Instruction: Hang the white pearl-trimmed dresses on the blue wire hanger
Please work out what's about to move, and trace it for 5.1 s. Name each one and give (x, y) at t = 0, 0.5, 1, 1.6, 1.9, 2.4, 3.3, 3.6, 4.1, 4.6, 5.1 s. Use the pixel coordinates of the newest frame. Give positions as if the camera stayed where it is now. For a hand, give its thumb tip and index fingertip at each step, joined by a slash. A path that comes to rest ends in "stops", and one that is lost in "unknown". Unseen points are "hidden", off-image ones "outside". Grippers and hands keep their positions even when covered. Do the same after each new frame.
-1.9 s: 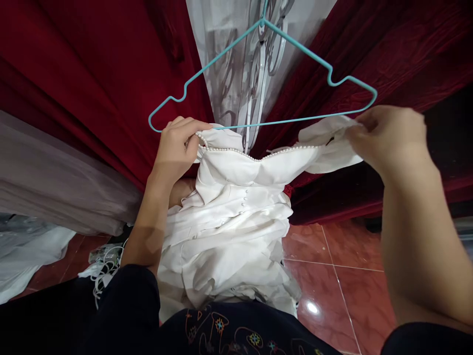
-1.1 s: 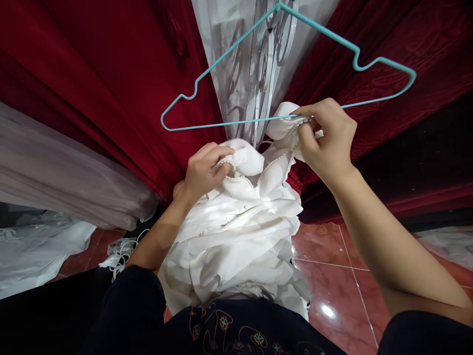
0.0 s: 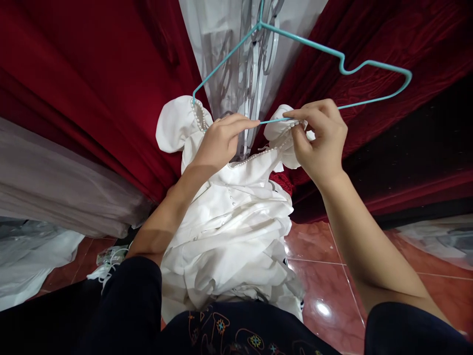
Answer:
white pearl-trimmed dress: (233, 212) (237, 204) (232, 208) (236, 216) (235, 216) (235, 223) (238, 213) (237, 212) (236, 220) (231, 223) (230, 216)
blue wire hanger: (266, 121) (257, 125) (252, 126) (249, 128) (253, 130) (248, 130) (247, 125) (251, 125) (256, 124) (257, 123) (260, 124)
left hand: (239, 130)/(261, 130) (230, 132)/(251, 132) (235, 138)/(246, 135) (197, 113)/(184, 96) (161, 104)/(167, 103) unknown
right hand: (296, 125)/(284, 120) (406, 72)/(432, 63) (335, 64)/(338, 62) (265, 139)/(253, 131) (267, 133)/(262, 135) (258, 137)/(256, 133) (338, 90)/(329, 71) (359, 93)/(351, 88) (292, 123)/(282, 121) (300, 128)/(286, 122) (296, 129)/(283, 126)

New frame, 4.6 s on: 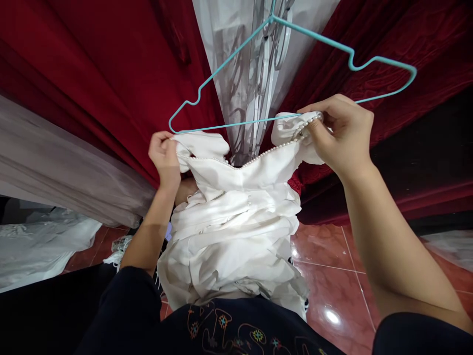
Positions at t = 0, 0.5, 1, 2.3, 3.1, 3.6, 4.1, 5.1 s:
white pearl-trimmed dress: (236, 217) (236, 211) (239, 208) (240, 208) (239, 208) (242, 209) (243, 215) (241, 212)
blue wire hanger: (266, 120) (269, 121) (270, 120) (266, 124) (260, 118) (259, 118) (254, 119) (264, 120)
left hand: (169, 133)/(170, 140) (186, 51)/(177, 27) (249, 129)/(270, 123) (250, 142)/(264, 128) (199, 90)/(187, 94) (162, 103)/(159, 114) (200, 148)/(208, 147) (209, 133)/(223, 130)
right hand: (310, 124)/(296, 119) (306, 126)/(293, 122) (307, 127)/(295, 122) (271, 137)/(265, 125) (279, 133)/(266, 120) (279, 133)/(268, 118) (274, 134)/(265, 121) unknown

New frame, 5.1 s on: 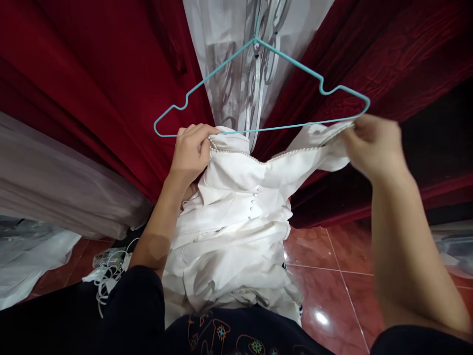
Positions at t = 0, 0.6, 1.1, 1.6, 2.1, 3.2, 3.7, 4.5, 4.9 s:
left hand: (203, 140)/(217, 138) (209, 156)/(218, 145) (132, 69)/(129, 84) (241, 134)/(256, 129) (238, 139)/(253, 140) (211, 123)/(213, 105) (155, 129)/(155, 121) (216, 136)/(228, 132) (214, 138)/(226, 137)

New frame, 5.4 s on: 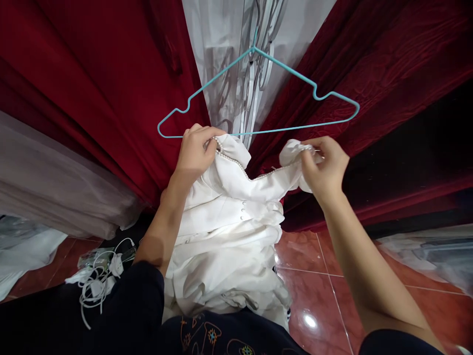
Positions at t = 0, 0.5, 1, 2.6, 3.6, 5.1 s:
white pearl-trimmed dress: (231, 227) (229, 228) (220, 225) (230, 219) (231, 219) (226, 224)
blue wire hanger: (254, 132) (256, 135) (254, 135) (250, 138) (251, 137) (243, 137)
left hand: (212, 141)/(226, 137) (208, 151)/(219, 145) (143, 112)/(137, 125) (225, 143)/(240, 143) (229, 141)/(243, 142) unknown
right hand: (310, 150)/(306, 147) (281, 136)/(275, 139) (279, 137)/(274, 139) (319, 82)/(319, 74) (316, 90)/(319, 72) (248, 152)/(243, 137)

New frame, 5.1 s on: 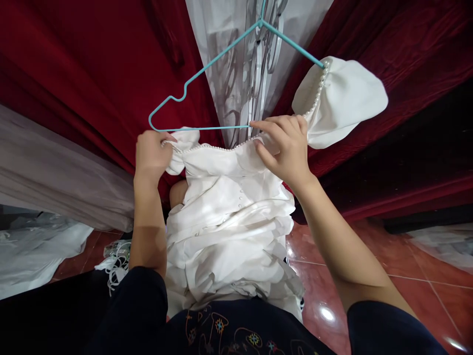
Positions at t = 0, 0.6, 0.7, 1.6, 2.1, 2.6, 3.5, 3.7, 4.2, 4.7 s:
white pearl-trimmed dress: (235, 217) (236, 213) (236, 212) (239, 215) (232, 220) (229, 215) (236, 213) (237, 208) (241, 207) (236, 212)
blue wire hanger: (250, 126) (261, 123) (262, 122) (262, 119) (260, 123) (261, 123) (262, 123) (255, 123) stops
right hand: (256, 141)/(250, 126) (291, 123)/(290, 99) (314, 104)/(334, 66) (330, 125)/(318, 114) (296, 124)/(287, 122) (295, 124)/(286, 122) (311, 139)/(301, 122) (360, 126)/(372, 117) (380, 50)/(375, 40) (295, 108)/(286, 107)

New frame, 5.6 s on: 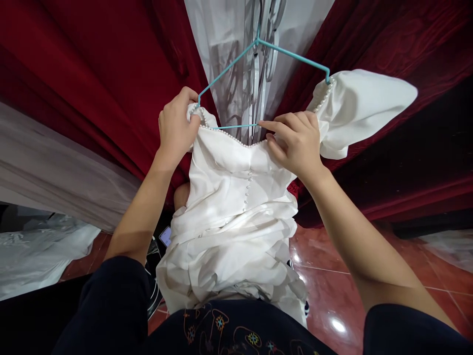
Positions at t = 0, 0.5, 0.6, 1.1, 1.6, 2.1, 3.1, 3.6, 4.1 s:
blue wire hanger: (254, 125) (253, 125) (252, 125) (251, 127) (253, 123) (257, 124) (266, 125) (266, 125) (262, 127)
left hand: (205, 111)/(199, 106) (176, 105)/(187, 103) (167, 114)/(176, 123) (207, 163)/(220, 170) (208, 143)/(223, 135) (203, 139)/(223, 136) (159, 129)/(164, 133) (222, 99)/(222, 90) (233, 138)/(254, 133)
right hand: (270, 136)/(259, 124) (273, 133)/(258, 124) (273, 133)/(258, 124) (272, 137)/(259, 127) (308, 99)/(331, 64) (352, 134)/(340, 128) (308, 130)/(290, 124) (303, 131)/(287, 126) (355, 123)/(375, 107)

